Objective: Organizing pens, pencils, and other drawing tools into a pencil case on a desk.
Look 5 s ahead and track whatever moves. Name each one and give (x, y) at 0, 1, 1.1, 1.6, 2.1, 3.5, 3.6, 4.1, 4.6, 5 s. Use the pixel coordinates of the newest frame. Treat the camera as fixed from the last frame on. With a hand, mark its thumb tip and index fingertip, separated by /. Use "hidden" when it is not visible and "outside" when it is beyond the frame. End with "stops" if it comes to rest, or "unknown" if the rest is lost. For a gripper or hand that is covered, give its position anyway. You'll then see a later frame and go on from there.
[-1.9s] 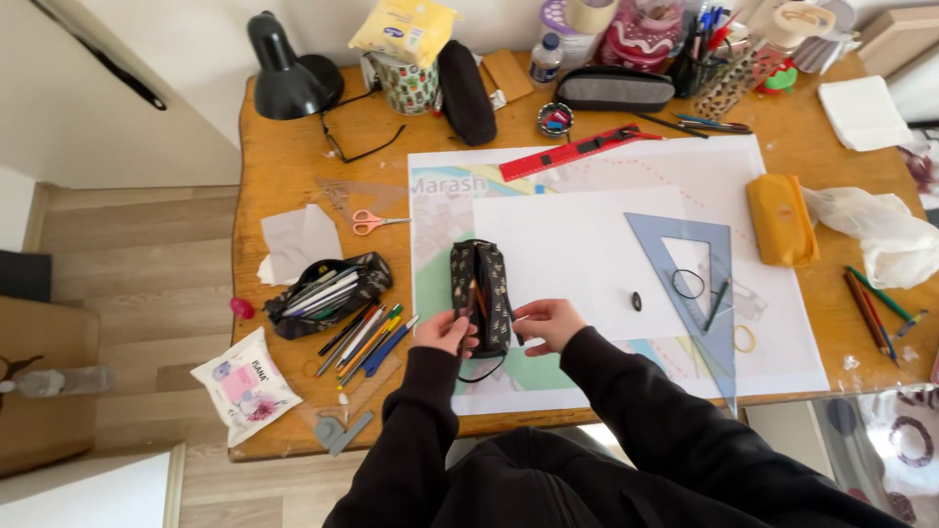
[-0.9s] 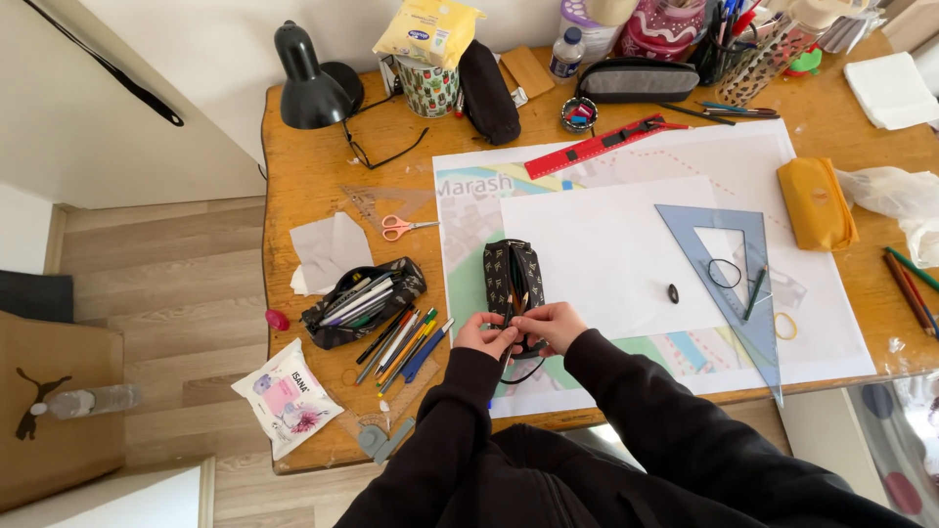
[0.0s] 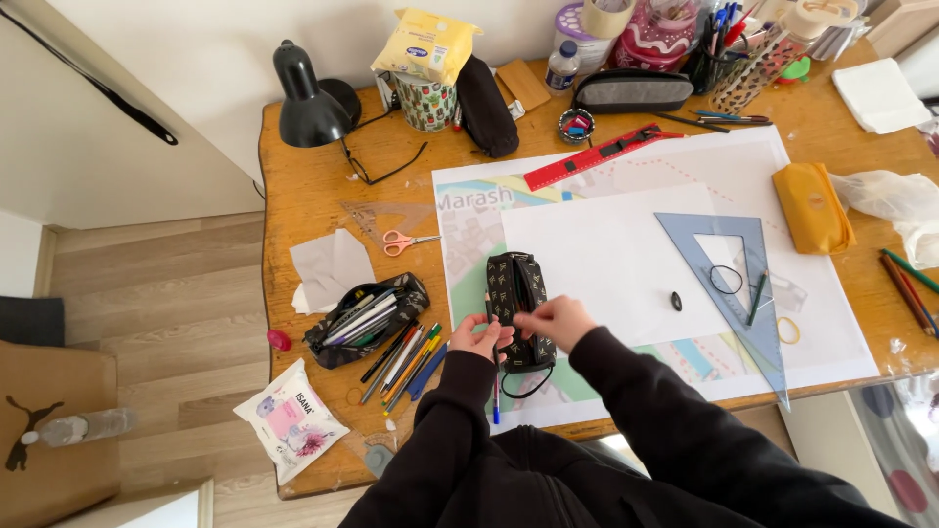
green pen: (911, 270) (911, 270) (911, 270) (911, 270) (911, 270) (759, 262) (712, 266) (629, 278) (610, 268) (590, 268)
orange pencil: (905, 295) (905, 295) (905, 295) (905, 295) (905, 295) (750, 268) (703, 269) (616, 291) (517, 293) (521, 305)
dark brown pencil: (911, 295) (911, 295) (911, 295) (911, 295) (911, 295) (766, 270) (721, 274) (647, 290) (622, 288) (602, 290)
red and blue pencil: (919, 306) (919, 306) (919, 306) (919, 306) (919, 306) (780, 311) (737, 314) (663, 310) (633, 311) (611, 312)
left hand: (497, 324)/(496, 320) (496, 315)/(491, 312) (502, 316)/(500, 314) (632, 314)/(636, 314) (772, 315)/(775, 314) (706, 288)/(715, 294) (684, 283)/(688, 291) (622, 285)/(619, 282) (514, 275)/(526, 290) (530, 302)/(532, 317)
right hand: (514, 322)/(525, 340) (523, 324)/(534, 326) (538, 334)/(544, 338) (703, 331)/(701, 328) (856, 323)/(867, 320) (748, 281)/(750, 284) (701, 285)/(699, 290) (626, 299)/(616, 293) (605, 286)/(586, 282) (584, 285)/(566, 281)

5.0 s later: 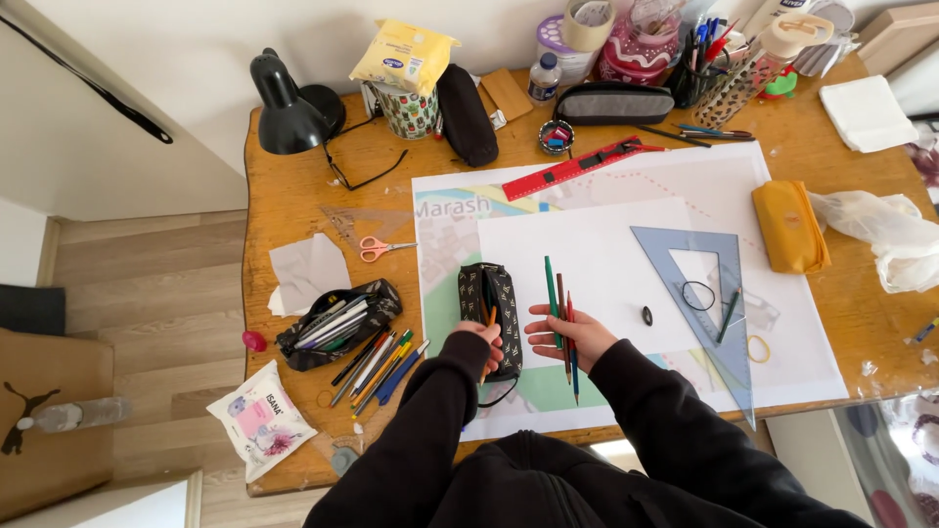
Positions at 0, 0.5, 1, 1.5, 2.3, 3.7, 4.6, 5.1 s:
green pen: (553, 299) (537, 308) (527, 352) (556, 335) (563, 328) (573, 319) (528, 342) (426, 365)
dark brown pencil: (563, 323) (549, 325) (524, 335) (466, 285) (483, 333) hidden hidden hidden
red and blue pencil: (572, 346) (562, 350) (554, 364) (590, 358) (598, 356) (461, 327) (475, 319) hidden
left hand: (499, 327)/(501, 342) (501, 306)/(499, 309) (523, 311)/(517, 311) (436, 304)/(433, 303) (492, 373)/(487, 373) (460, 359)/(458, 359) (498, 347)/(485, 341) (416, 385)/(414, 373)
right hand: (547, 317)/(531, 311) (533, 323)/(516, 317) (520, 357)/(501, 351) (556, 346)/(539, 338) (564, 340)/(547, 330) (589, 344)/(572, 337) (544, 355)/(535, 366) (495, 358)/(484, 346)

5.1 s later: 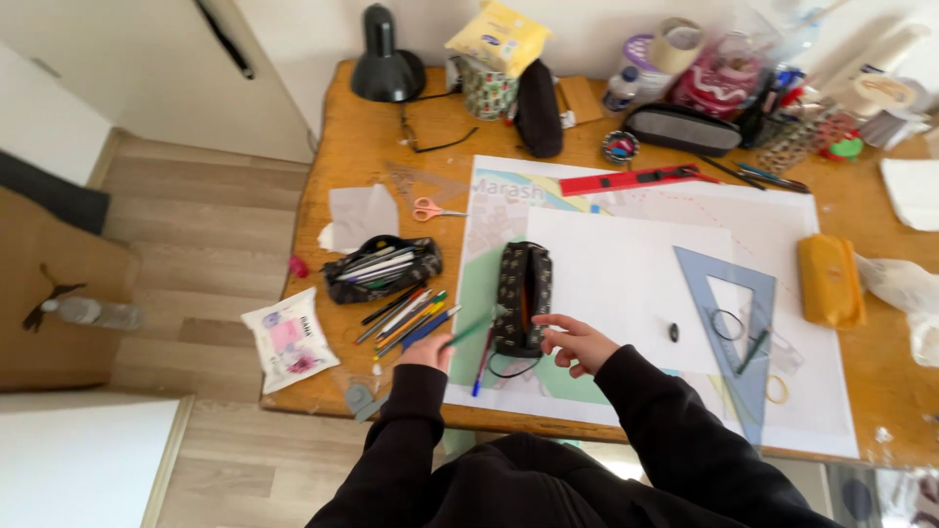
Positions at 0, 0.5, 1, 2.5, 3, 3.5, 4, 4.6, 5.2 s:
green pen: (467, 333) (416, 315) (420, 322) stops
short dark green pencil: (751, 352) (751, 352) (751, 352) (714, 317) (534, 353) hidden hidden hidden hidden
left hand: (453, 349)/(452, 338) (396, 331)/(387, 317) (578, 345)/(582, 332) (622, 348)/(626, 341) (500, 329)/(497, 324) (501, 323)/(504, 321) (608, 299)/(614, 299) (691, 275)/(693, 275) (690, 279)/(693, 281)
right hand: (546, 333)/(536, 322) (522, 334)/(513, 330) (657, 364)/(650, 350) (707, 346)/(703, 353) (549, 348)/(552, 353) (541, 322)/(555, 340) (685, 306)/(692, 329) (792, 209)/(798, 201) (776, 181)/(774, 164)

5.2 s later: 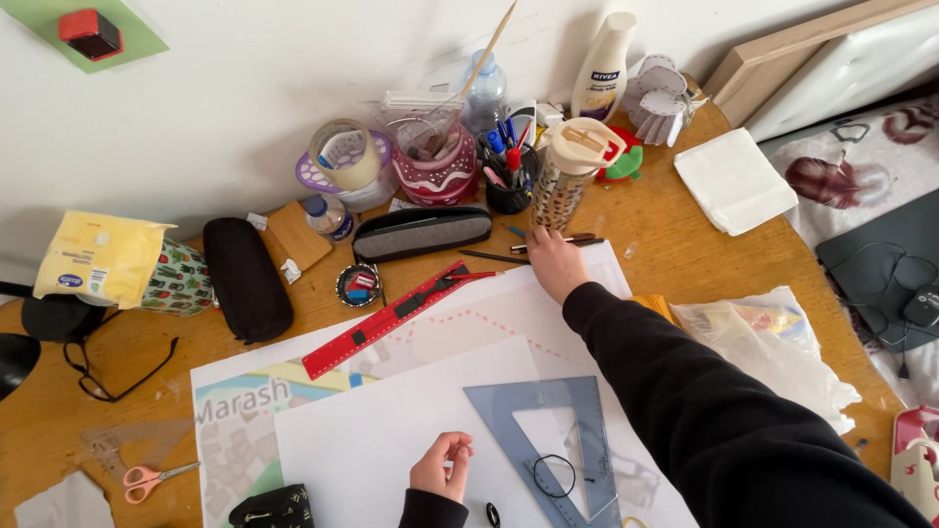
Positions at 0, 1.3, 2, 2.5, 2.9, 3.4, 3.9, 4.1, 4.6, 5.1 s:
blue pencil: (522, 235) (623, 302) (577, 395) outside outside outside outside outside outside outside
long black pencil: (494, 257) (524, 264) (463, 350) outside outside outside outside outside hidden hidden
short red pencil: (477, 276) hidden (467, 371) outside outside outside hidden hidden hidden hidden
slim black pencil: (565, 245) (610, 354) (556, 457) outside outside outside outside outside outside outside
brown ballpoint pen: (569, 241) (615, 361) (560, 478) outside hidden hidden hidden hidden hidden hidden
left hand: (461, 452)/(470, 446) (497, 262)/(504, 248) (460, 382)/(474, 392) outside outside outside outside outside outside outside
right hand: (541, 249)/(531, 229) (611, 322)/(604, 319) (566, 405)/(550, 414) outside outside outside outside outside outside outside

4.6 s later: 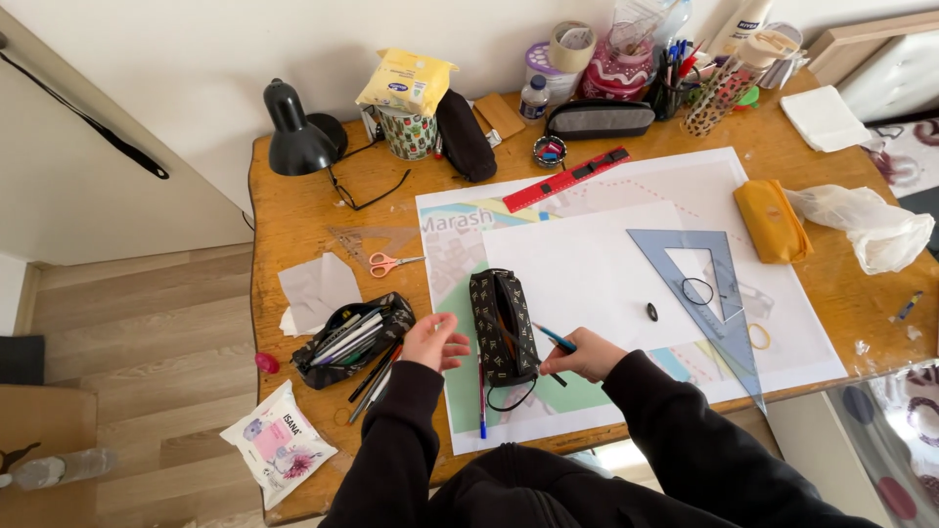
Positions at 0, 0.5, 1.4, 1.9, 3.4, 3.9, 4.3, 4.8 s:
black patterned pencil case with wrist loop: (503, 326) (503, 326) (503, 326) (503, 326) (501, 325) (504, 325) (501, 324) (482, 315)
blue pencil: (556, 339) (548, 318) (530, 343) (494, 331) hidden hidden hidden hidden
slim black pencil: (556, 377) (560, 387) (567, 408) (577, 380) (527, 348) (505, 329) hidden hidden
brown ballpoint pen: hidden hidden (574, 407) (580, 374) (533, 333) (572, 330) (563, 333) (466, 352)
left hand: (455, 317)/(448, 318) (433, 340)/(432, 338) (536, 338)/(535, 321) (495, 313)/(490, 309) (532, 380)/(528, 370) (516, 372)/(509, 377) (504, 338)/(503, 361) (462, 386)/(459, 379)
right hand: (542, 370)/(548, 371) (521, 343)/(534, 353) (516, 357)/(525, 373) (527, 342)/(531, 352) (524, 291)/(506, 298) (578, 288)/(554, 294) (567, 290)/(541, 298) (463, 312)/(450, 330)

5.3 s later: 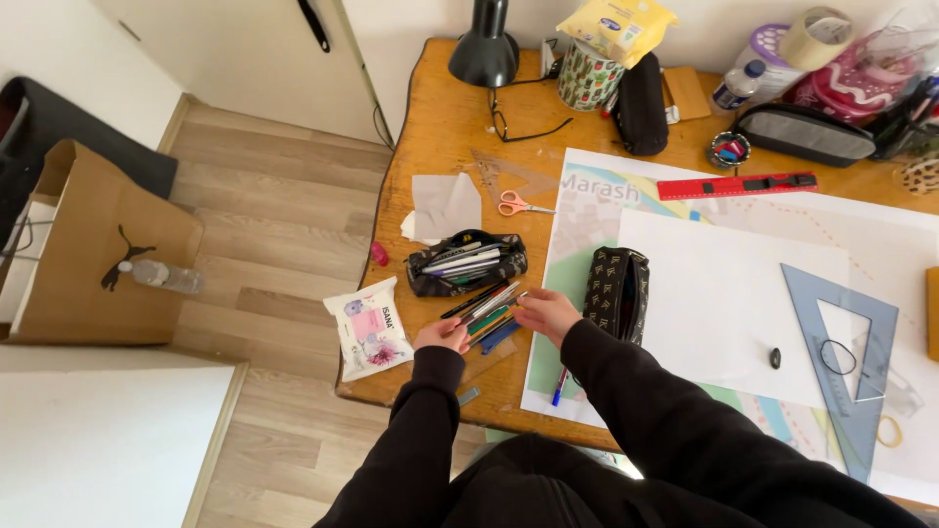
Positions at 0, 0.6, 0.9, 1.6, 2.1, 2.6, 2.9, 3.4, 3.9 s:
black patterned pencil case with wrist loop: (616, 298) (616, 298) (616, 298) (616, 300) (608, 305) (618, 309) (627, 316) stops
left hand: (467, 327)/(459, 322) (576, 321)/(581, 319) (584, 321)/(590, 324) (590, 320)/(597, 319) (610, 303)/(589, 317) (603, 301)/(590, 311) (617, 302)/(604, 319) (692, 322)/(669, 336) (783, 351)/(773, 367)
right hand: (516, 300)/(527, 294) (620, 348)/(623, 331) (613, 366)/(617, 332) (610, 361)/(614, 334) (614, 311)/(630, 330) (642, 315)/(650, 336) (655, 321)/(662, 341) (758, 348)/(759, 356) (902, 416)/(890, 423)

